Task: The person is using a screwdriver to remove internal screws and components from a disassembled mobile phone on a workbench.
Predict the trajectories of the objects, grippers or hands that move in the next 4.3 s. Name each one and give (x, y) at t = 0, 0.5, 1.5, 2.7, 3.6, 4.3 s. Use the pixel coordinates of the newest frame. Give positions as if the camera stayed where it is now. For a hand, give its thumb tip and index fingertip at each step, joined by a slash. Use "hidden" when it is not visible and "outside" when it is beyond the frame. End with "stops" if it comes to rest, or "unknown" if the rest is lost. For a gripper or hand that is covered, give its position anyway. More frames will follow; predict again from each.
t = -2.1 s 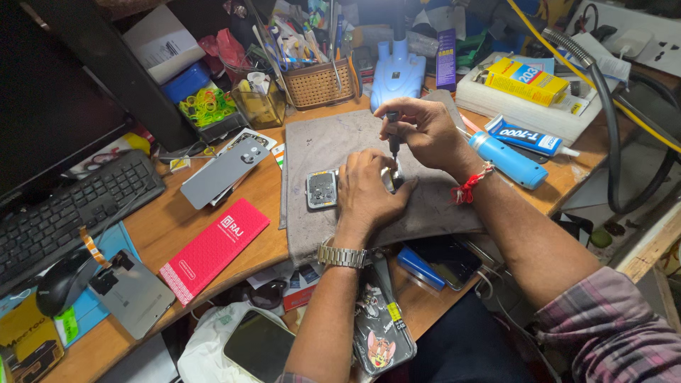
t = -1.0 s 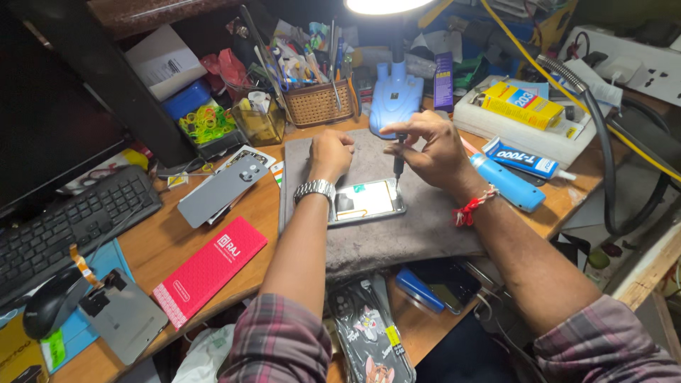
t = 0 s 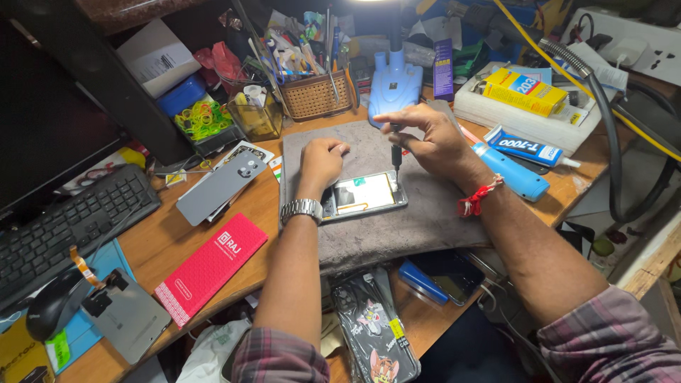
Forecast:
left hand: (343, 146)/(345, 148) (339, 150)/(342, 146) (375, 176)/(375, 174) (350, 153)/(351, 148) (377, 169)/(376, 167) (386, 176)/(380, 178)
right hand: (387, 141)/(376, 121) (391, 133)/(381, 114) (406, 137)/(377, 119) (389, 142)/(379, 129) (399, 142)/(378, 134) (389, 146)/(375, 129)

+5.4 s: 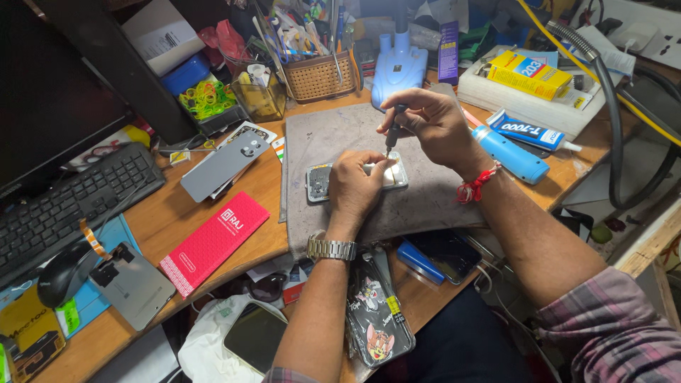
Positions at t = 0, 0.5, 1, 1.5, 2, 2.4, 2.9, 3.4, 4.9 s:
black precision screwdriver: (393, 131) (396, 134) (397, 140) (396, 147) (397, 139) (399, 143) (397, 142) (399, 142) (399, 136)
left hand: (393, 160)/(385, 161) (415, 190)/(396, 171) (415, 192)/(393, 174) (364, 138)/(355, 130) (365, 119)/(361, 121) (371, 112)/(365, 119) (385, 158)/(377, 160) (386, 162)/(381, 165) (390, 167)/(380, 168)
right hand: (396, 117)/(383, 107) (392, 119)/(380, 111) (395, 132)/(379, 121) (387, 142)/(381, 121) (390, 131)/(381, 112) (388, 137)/(383, 115) (389, 137)/(381, 112) (391, 134)/(381, 117) (400, 121)/(392, 104)

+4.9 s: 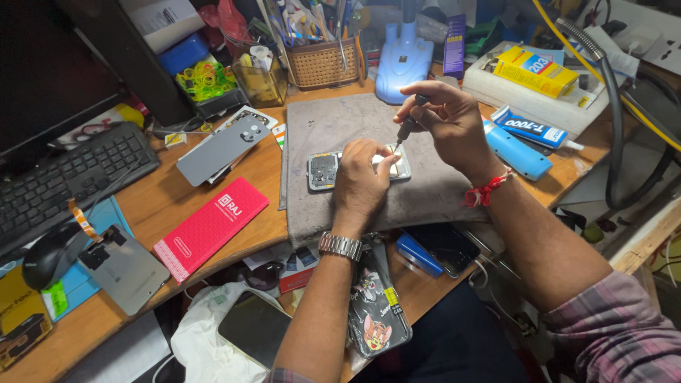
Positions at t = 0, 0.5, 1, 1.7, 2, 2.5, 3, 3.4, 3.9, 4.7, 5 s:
black precision screwdriver: (408, 124) (407, 124) (402, 129) (403, 134) (405, 133) (406, 138) (407, 145) (411, 149) stops
left hand: (396, 157)/(385, 158) (397, 155)/(389, 156) (396, 155)/(389, 157) (401, 160)/(393, 163) (401, 164)/(398, 167) (426, 196)/(405, 175) (417, 184)/(400, 156) (382, 162)/(376, 157) (384, 165)/(377, 169) stops
right hand: (410, 109)/(402, 91) (409, 110)/(404, 92) (410, 120)/(395, 107) (405, 125)/(395, 114) (401, 127)/(395, 108) (401, 132)/(392, 113) (403, 139)/(389, 119) (410, 146)/(393, 125) (407, 140)/(397, 118) (412, 135)/(395, 110) (400, 139)/(398, 116)

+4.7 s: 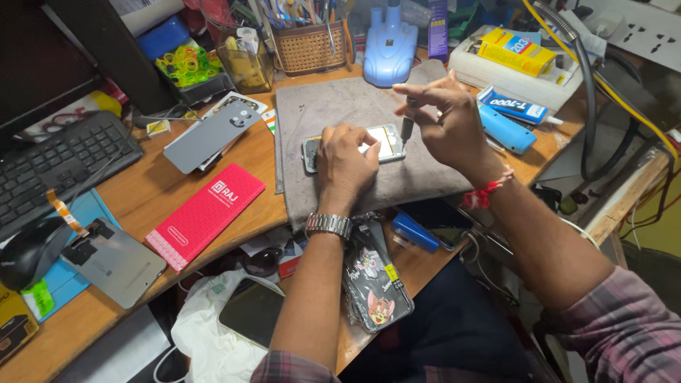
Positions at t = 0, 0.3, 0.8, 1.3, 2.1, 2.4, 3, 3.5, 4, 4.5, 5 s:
left hand: (378, 146)/(370, 148) (376, 144)/(368, 146) (369, 132)/(363, 138) (388, 148)/(385, 148) (388, 146)/(381, 148) (390, 146)/(385, 147) (409, 179)/(395, 159) (408, 173)/(389, 133) (404, 171)/(384, 128) stops
right hand: (407, 111)/(392, 87) (396, 117)/(394, 94) (396, 115)/(390, 95) (401, 117)/(392, 100) (403, 104)/(398, 87) (406, 109)/(394, 99) (408, 112)/(392, 105) (399, 123)/(391, 99) (399, 116)/(398, 94) (390, 121)/(389, 96) (395, 118)/(386, 95)

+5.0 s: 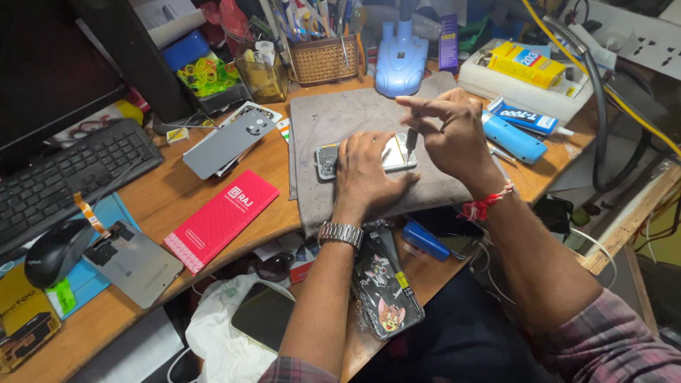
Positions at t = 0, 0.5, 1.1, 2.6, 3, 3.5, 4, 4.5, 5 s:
black precision screwdriver: (412, 135) (412, 134) (364, 132) (371, 79) (356, 76) (353, 80) (352, 81) (347, 89) (343, 93)
opened smartphone body: (365, 157) (366, 155) (360, 154) (377, 142) stops
left hand: (417, 177)/(393, 133) (409, 173)/(394, 136) (359, 190)/(294, 150) (315, 109)/(314, 110) (334, 112)/(327, 111) (340, 113)/(333, 113) (339, 111)/(333, 112) (347, 124)/(338, 120) (352, 135)/(338, 127)
right hand: (407, 124)/(399, 102) (408, 124)/(401, 105) (371, 175)/(346, 117) (372, 61)/(371, 45) (361, 58)/(365, 42) (358, 62)/(362, 46) (354, 67)/(357, 51) (346, 80)/(343, 61) (345, 85)/(335, 67)

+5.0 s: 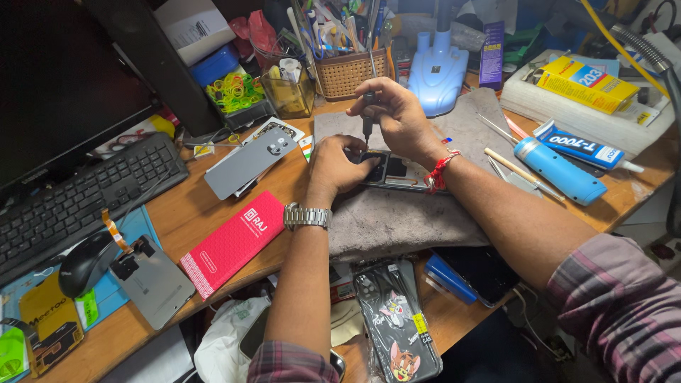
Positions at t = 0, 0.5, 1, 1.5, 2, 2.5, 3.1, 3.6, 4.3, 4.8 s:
left hand: (377, 163)/(363, 152) (357, 149)/(362, 146) (337, 143)/(335, 137) (341, 139)/(337, 140) (336, 136)/(335, 142) (335, 132)/(332, 137) (335, 135)/(333, 138) (333, 135)/(333, 139) (337, 136)/(336, 140) (341, 135)/(334, 138)
right hand: (369, 111)/(358, 93) (377, 123)/(342, 98) (361, 105)/(354, 91) (361, 111)/(361, 95) (371, 98)/(368, 82) (371, 100)/(368, 85) (375, 101)/(367, 89) (381, 99)/(374, 85) stops

